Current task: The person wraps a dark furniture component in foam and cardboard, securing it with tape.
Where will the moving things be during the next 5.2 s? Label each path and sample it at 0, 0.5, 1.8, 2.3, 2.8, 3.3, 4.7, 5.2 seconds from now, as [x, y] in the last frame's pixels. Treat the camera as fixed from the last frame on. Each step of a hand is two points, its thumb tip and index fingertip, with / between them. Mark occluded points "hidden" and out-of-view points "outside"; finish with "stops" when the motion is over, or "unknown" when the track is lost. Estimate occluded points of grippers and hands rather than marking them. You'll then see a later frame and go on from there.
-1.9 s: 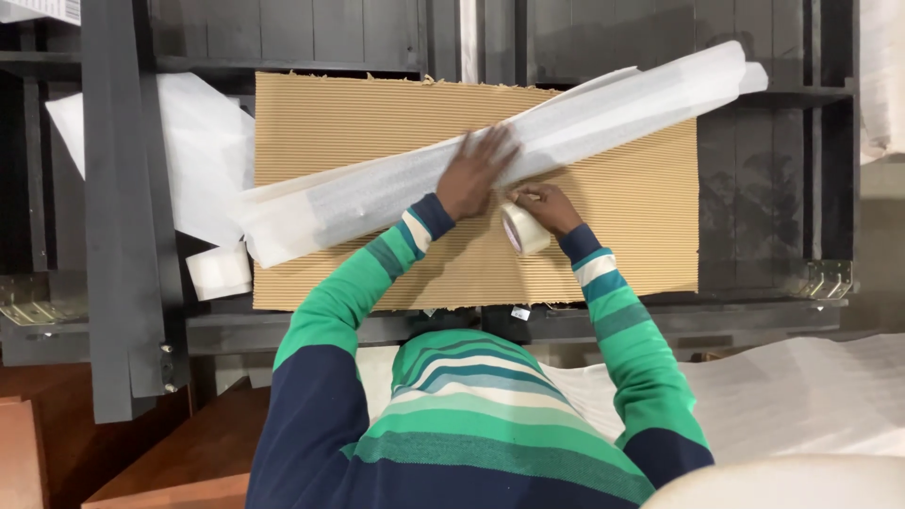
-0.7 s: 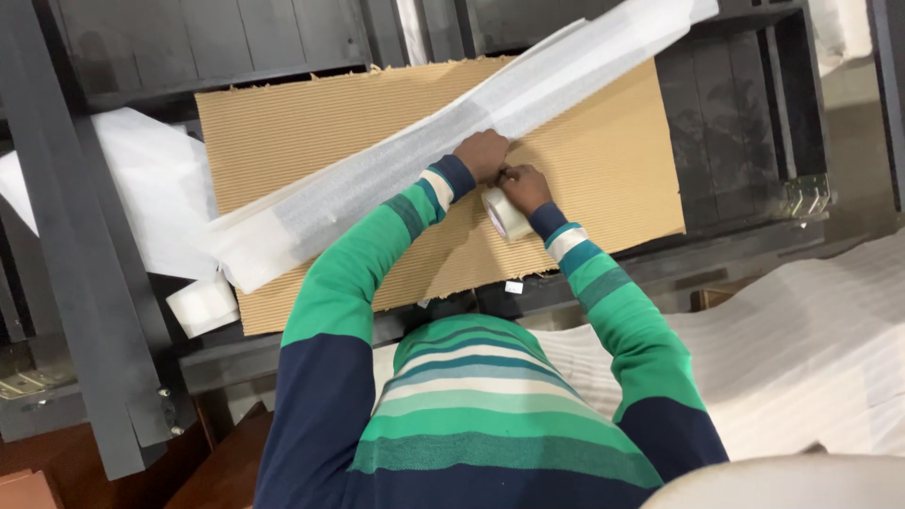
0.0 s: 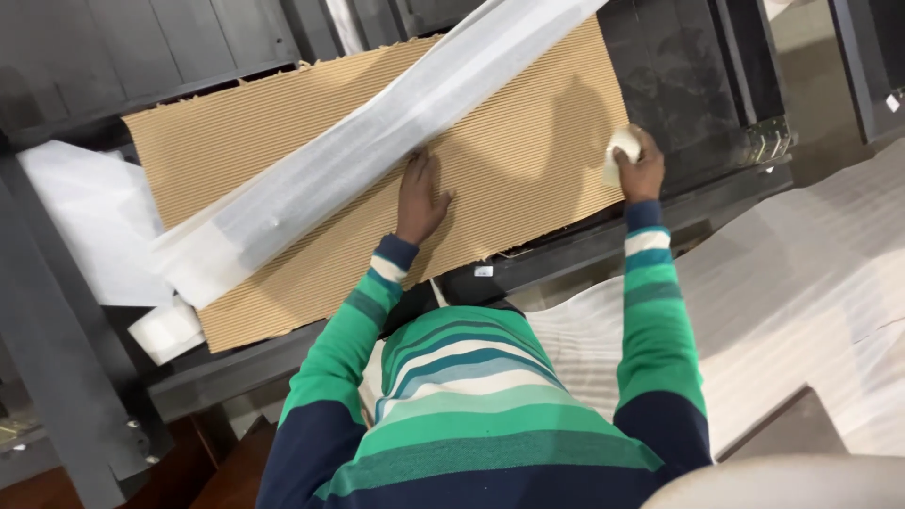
foam-wrapped dark furniture component: [389, 130] [389, 130] [385, 175] [372, 180] [380, 181] [408, 173] [449, 160] [449, 135]
roll of clear packing tape: [622, 153] [640, 185] [640, 185] [640, 185] [640, 185] [640, 185] [640, 185] [674, 134]
left hand: [451, 191]/[432, 152] [374, 244]/[348, 222] [381, 261]/[345, 237] [265, 215]/[216, 209] [248, 216]/[228, 203] [227, 200]/[219, 201] [299, 193]/[254, 175] [271, 196]/[236, 182]
right hand: [613, 150]/[626, 128] [613, 130]/[652, 79] [431, 196]/[393, 130] [213, 177]/[197, 137] [213, 187]/[223, 177] [240, 184]/[233, 180] [309, 223]/[280, 176] [662, 142]/[703, 113]

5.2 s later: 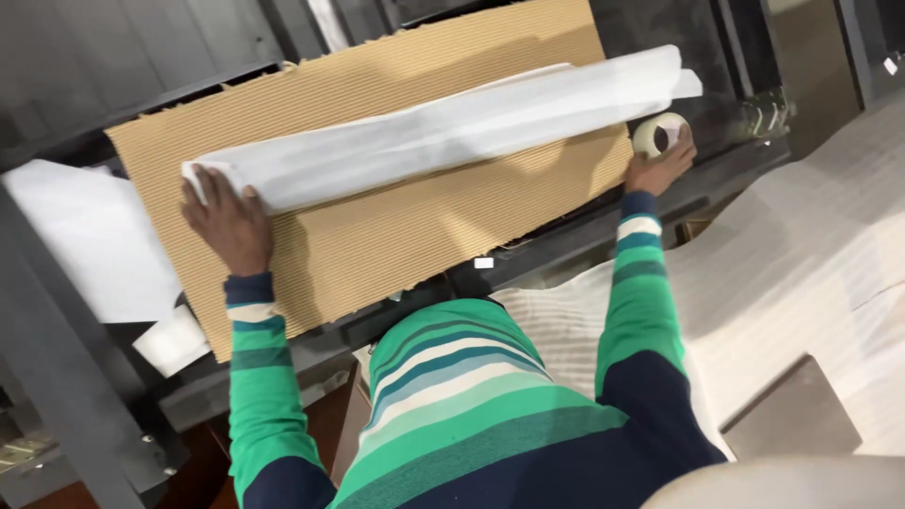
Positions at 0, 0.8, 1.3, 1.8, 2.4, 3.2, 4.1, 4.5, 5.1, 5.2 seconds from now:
foam-wrapped dark furniture component: [438, 131] [436, 141] [448, 142] [457, 156] [430, 156] [438, 142] [438, 146] [454, 151] [478, 143] [478, 143]
roll of clear packing tape: [660, 139] [665, 150] [683, 166] [191, 222] [154, 208] [142, 211] [170, 205] [315, 180] [362, 165] [361, 169]
left hand: [250, 187]/[214, 171] [242, 191]/[207, 168] [241, 184]/[206, 162] [311, 205]/[265, 183] [179, 198]/[183, 191] [204, 174]/[215, 180] [279, 214]/[214, 166] [306, 214]/[250, 163] [337, 161]/[327, 152] [341, 161]/[331, 153]
right hand: [648, 146]/[688, 120] [677, 177]/[673, 166] [706, 164]/[709, 155] [290, 173]/[261, 133] [225, 161]/[221, 132] [186, 173]/[186, 156] [215, 167]/[201, 147] [302, 175]/[313, 165] [341, 160]/[343, 140] [336, 164]/[341, 137]

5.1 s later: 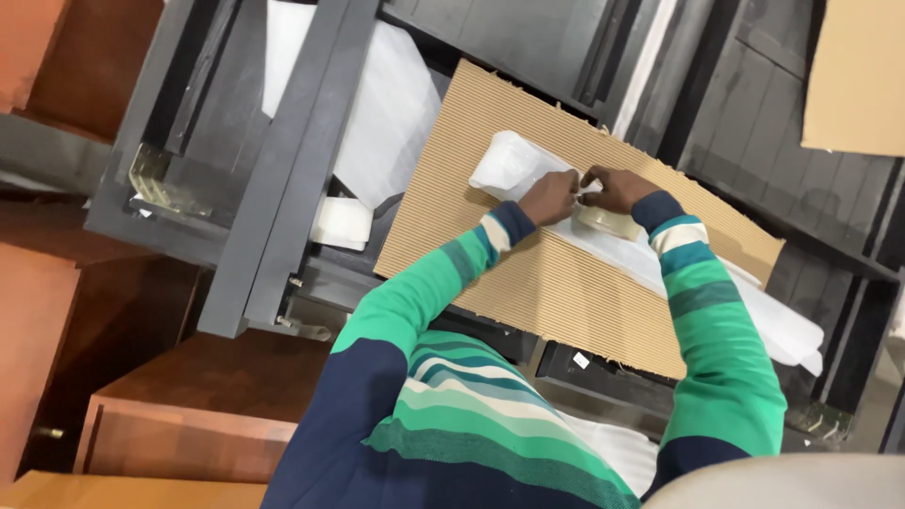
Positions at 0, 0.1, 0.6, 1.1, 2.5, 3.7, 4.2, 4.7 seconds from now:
foam-wrapped dark furniture component: [639, 252] [639, 252] [639, 252] [639, 252] [612, 245] [744, 182] [558, 202] [557, 215]
roll of clear packing tape: [607, 219] [606, 222] [615, 230] [644, 223] [710, 373] stops
left hand: [573, 197]/[571, 187] [572, 199]/[570, 188] [597, 197]/[593, 203] [597, 197]/[594, 198] [641, 300]/[694, 234] [892, 347]/[856, 227] [610, 268]/[602, 269] [603, 263]/[597, 264]
right hand: [581, 201]/[586, 187] [577, 201]/[589, 184] [595, 213]/[601, 205] [600, 215]/[600, 217] [687, 365]/[740, 361] [752, 333]/[815, 249] [681, 281]/[648, 224] [638, 257]/[629, 224]

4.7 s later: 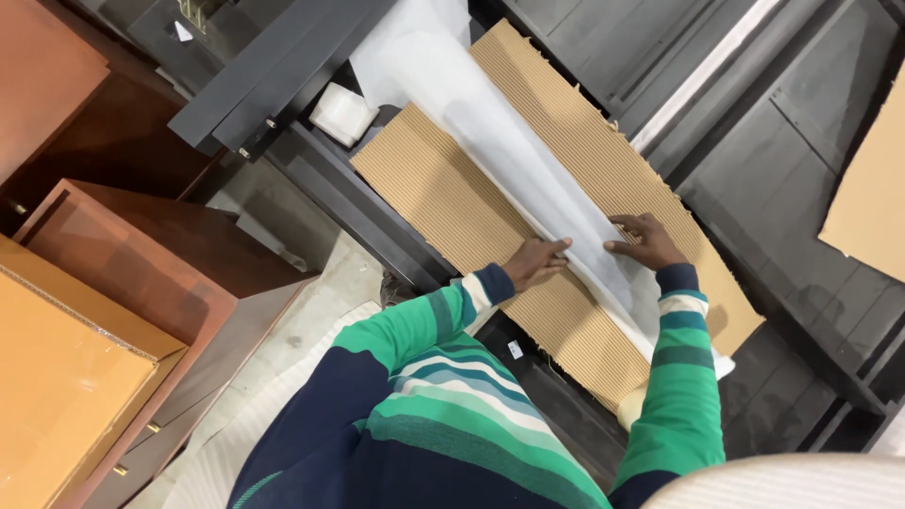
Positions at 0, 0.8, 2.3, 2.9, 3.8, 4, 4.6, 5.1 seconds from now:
foam-wrapped dark furniture component: [554, 205] [557, 222] [595, 227] [584, 230] [553, 233] [545, 222] [558, 223] [579, 238]
roll of clear packing tape: [631, 410] [631, 410] [631, 410] [738, 411] [467, 96] [467, 95] [459, 88] [468, 89]
left hand: [568, 240]/[566, 247] [442, 91]/[461, 97] [516, 141]/[506, 88] [501, 133]/[493, 89] [472, 175]/[472, 149] [436, 120]/[427, 103] [456, 62]/[463, 71] [468, 105]/[465, 109]
right hand: [605, 247]/[611, 218] [457, 108]/[458, 93] [673, 350]/[705, 346] [712, 390]/[753, 427] [481, 98]/[488, 79] [486, 97]/[492, 81] [470, 89]/[476, 89] [469, 91]/[489, 85]

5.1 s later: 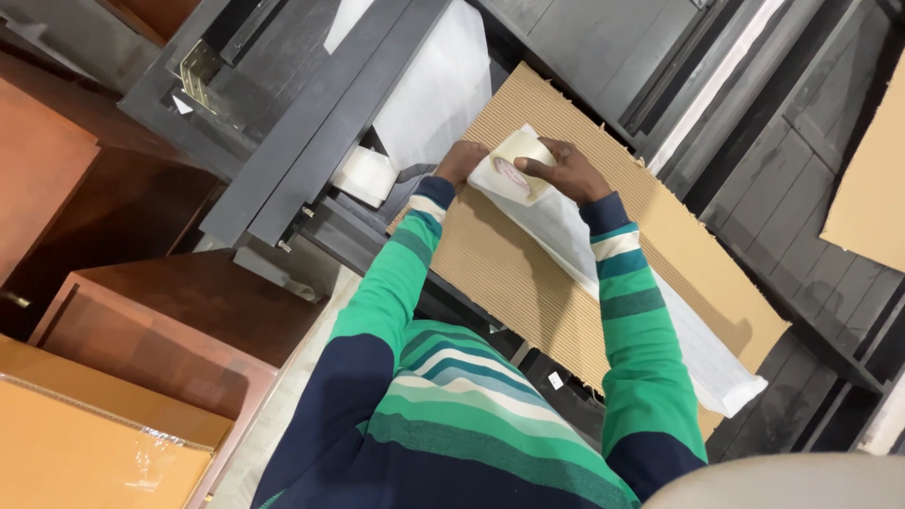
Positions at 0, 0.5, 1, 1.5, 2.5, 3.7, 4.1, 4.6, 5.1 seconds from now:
foam-wrapped dark furniture component: [611, 276] [615, 271] [624, 283] [623, 279] [635, 286] stops
roll of clear packing tape: [522, 167] [523, 167] [579, 239] [618, 277] [627, 296] [625, 290] [712, 312] [648, 347] [630, 322]
left hand: [490, 150]/[487, 154] [510, 192]/[511, 136] [524, 226]/[525, 153] [543, 263]/[566, 196] [617, 264]/[622, 247] [612, 268]/[613, 264] [623, 271]/[647, 243] [624, 319]/[626, 325] [654, 327]/[672, 301]
right hand: [519, 164]/[531, 148] [533, 165]/[532, 145] [558, 214]/[566, 210] [594, 247]/[600, 245] [615, 276]/[629, 271] [612, 281]/[615, 274] [673, 298]/[670, 292] [646, 357]/[649, 349] [655, 337]/[706, 333]

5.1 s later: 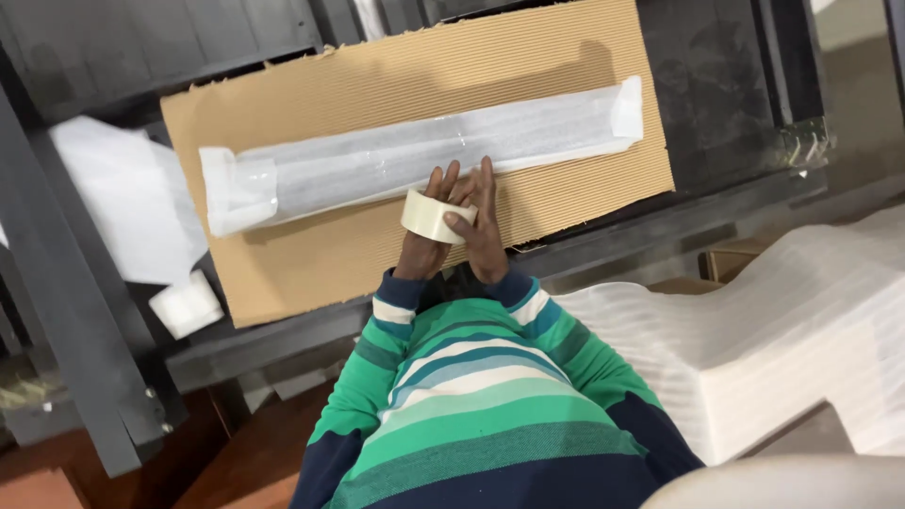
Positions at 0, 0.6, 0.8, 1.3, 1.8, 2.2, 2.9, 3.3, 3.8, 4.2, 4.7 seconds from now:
foam-wrapped dark furniture component: [427, 154] [402, 174] [396, 175] [386, 168] [398, 170] [403, 174] [400, 173] [396, 177] [378, 174] stops
roll of clear packing tape: [437, 216] [281, 319] [225, 338] [201, 352] [212, 364] [209, 362] [207, 359] [206, 362] [303, 354] [256, 284] [233, 181]
corrugated cardboard sheet: [424, 163] [424, 163] [392, 170] [390, 170] [403, 183] [403, 188] [410, 177] [410, 177] [410, 180] [410, 143] [403, 134]
left hand: [440, 207]/[439, 167] [248, 265]/[194, 288] [200, 292]/[174, 314] [191, 306]/[188, 309] [207, 307]/[200, 308] [203, 305]/[203, 309] [202, 303]/[200, 309] [202, 302]/[200, 309] [349, 331]/[328, 272] [287, 224]/[274, 216] [282, 146]/[268, 152]
right hand: [447, 216]/[485, 160] [453, 200]/[424, 133] [456, 197]/[412, 140] [453, 182]/[404, 136] [461, 190]/[414, 144] [465, 198]/[418, 151] [463, 198]/[420, 150] [463, 198]/[420, 150] [476, 272]/[434, 261] [468, 172]/[456, 166] [428, 130]/[436, 129]

